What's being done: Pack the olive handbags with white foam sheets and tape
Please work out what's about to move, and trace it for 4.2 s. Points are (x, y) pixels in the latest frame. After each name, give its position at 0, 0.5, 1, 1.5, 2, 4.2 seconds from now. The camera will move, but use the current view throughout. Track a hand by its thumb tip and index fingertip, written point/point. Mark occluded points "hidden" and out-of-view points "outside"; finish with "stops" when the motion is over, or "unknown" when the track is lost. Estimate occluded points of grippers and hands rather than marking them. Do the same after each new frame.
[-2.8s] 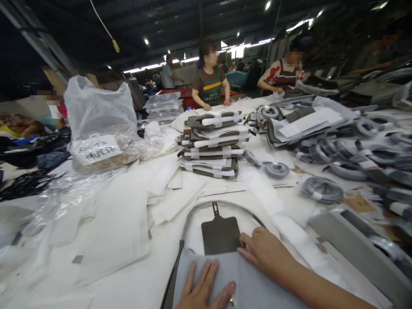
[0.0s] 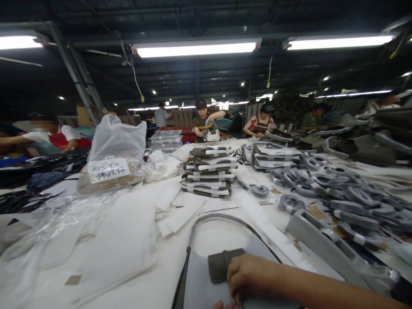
olive handbag: (235, 288) (235, 289) (235, 290) (236, 292) (229, 294) (220, 283)
folded white foam pad: (182, 215) (182, 215) (184, 217) (227, 279) (228, 289) (239, 289)
right hand: (233, 300)/(233, 300) (204, 236)/(200, 232) (192, 207)/(191, 207) (242, 279)/(229, 267) (248, 308)/(233, 286) (393, 227)/(370, 209)

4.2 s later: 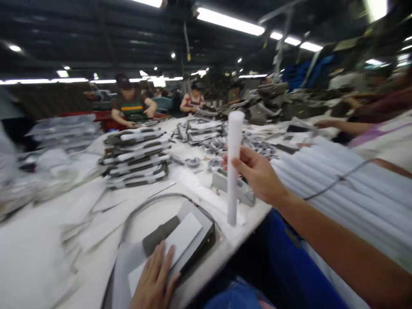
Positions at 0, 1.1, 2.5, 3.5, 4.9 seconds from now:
olive handbag: (164, 256) (166, 261) (168, 250) (151, 255) (154, 251)
folded white foam pad: (167, 253) (169, 247) (167, 252) (134, 260) (140, 253)
white foam tube: (234, 167) hidden hidden (173, 240) (177, 239)
left hand: (172, 276)/(171, 253) (166, 281)/(172, 247) (174, 263)/(186, 244) (149, 269)/(148, 245) (148, 271)/(153, 242)
right hand: (230, 162)/(226, 154) (186, 277)/(176, 276) (208, 244)/(205, 239) (213, 202)/(210, 204) (179, 242)/(177, 238)

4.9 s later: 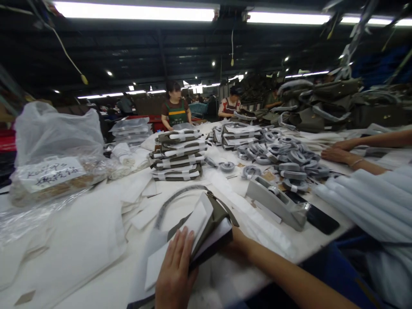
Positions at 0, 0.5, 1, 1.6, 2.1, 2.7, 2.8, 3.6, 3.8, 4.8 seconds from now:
olive handbag: (190, 243) (194, 251) (193, 256) (192, 252) (187, 243) (188, 241) stops
folded white foam pad: (180, 240) (197, 248) (195, 256) (194, 250) (191, 241) (189, 243) (189, 244) (191, 243) stops
thin white wrapping strip: hidden (226, 279) (213, 215) (208, 209) (221, 247) (220, 244) (221, 243) (219, 242) (219, 242) (217, 244)
left hand: (183, 260)/(191, 235) (204, 261)/(214, 243) (210, 270)/(215, 249) (202, 264)/(212, 245) (199, 254)/(212, 235) (201, 257)/(215, 239) (201, 257)/(215, 238) (201, 259)/(216, 240) (200, 261)/(215, 240) (214, 260)/(215, 238)
right hand: (210, 243)/(209, 238) (239, 204)/(233, 200) (200, 205)/(203, 200) (206, 213)/(205, 198) (225, 248)/(215, 247) (206, 227)/(199, 225) (199, 227)/(192, 217) (236, 253)/(225, 240) (234, 260)/(222, 249) (232, 268)/(221, 268)

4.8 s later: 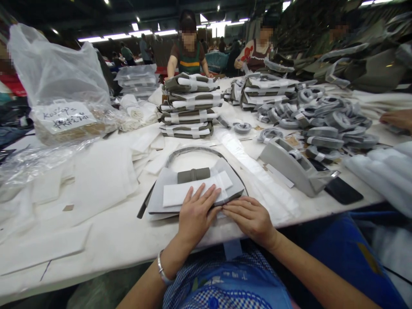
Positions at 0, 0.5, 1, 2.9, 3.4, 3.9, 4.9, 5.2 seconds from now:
thin white wrapping strip: (220, 196) (220, 192) (224, 193) hidden hidden (220, 184) (220, 188) (221, 191)
piece of clear tape: hidden hidden hidden hidden (308, 156) (349, 165) (246, 190) (216, 185)

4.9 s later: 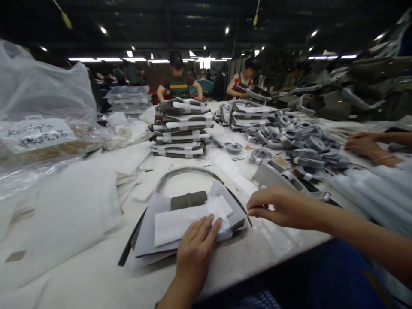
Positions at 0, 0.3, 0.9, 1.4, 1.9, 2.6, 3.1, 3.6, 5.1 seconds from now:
olive handbag: (190, 223) (188, 222) (185, 221) (188, 221) (188, 221) (191, 221) (192, 219) (187, 222) (165, 197)
folded white foam pad: (192, 221) (189, 222) (189, 221) (191, 221) (191, 222) (192, 221) (194, 218) (187, 222) (154, 195)
thin white wrapping strip: (219, 216) (221, 219) (218, 214) (217, 214) (219, 214) (220, 213) (222, 214) (219, 217) (170, 187)
piece of clear tape: (250, 220) (214, 212) (212, 213) (211, 208) hidden hidden hidden hidden hidden
left hand: (210, 233)/(220, 220) (211, 234)/(219, 220) (210, 234)/(216, 220) (213, 234)/(218, 220) (212, 235)/(219, 220) (212, 233)/(220, 221) (208, 236)/(221, 222) (212, 243)/(216, 227) (152, 231)/(134, 216)
right hand: (250, 213)/(253, 216) (215, 212)/(215, 210) (213, 210)/(212, 206) (209, 208)/(210, 193) (208, 204)/(206, 191) (207, 204)/(208, 195) unknown

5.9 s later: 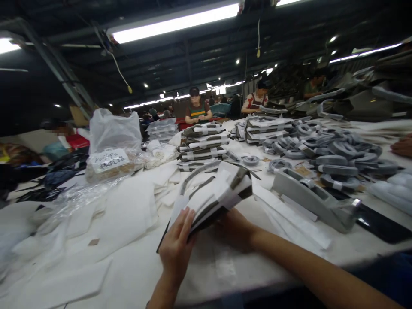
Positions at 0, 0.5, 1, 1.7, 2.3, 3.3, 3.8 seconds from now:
olive handbag: (209, 202) (233, 228) (228, 232) (227, 230) (228, 229) stops
folded white foam pad: (206, 197) (235, 224) (230, 228) (228, 228) (229, 228) (234, 225) (233, 224)
thin white wrapping strip: (225, 191) (262, 217) (261, 224) (260, 234) (260, 230) (255, 223) (256, 223)
thin white wrapping strip: (225, 253) (213, 227) (206, 210) (197, 202) (192, 186) (217, 258) (221, 265)
left hand: (190, 228)/(191, 213) (220, 251)/(228, 238) (218, 254)/(231, 241) (219, 251)/(230, 238) (220, 252)/(230, 238) (203, 254)/(212, 235) (213, 256)/(218, 238)
right hand: (214, 226)/(205, 213) (224, 243)/(213, 239) (202, 196)/(205, 194) (192, 195)/(193, 195) (184, 180)/(187, 180) (229, 269)/(215, 270) (227, 271)/(217, 254)

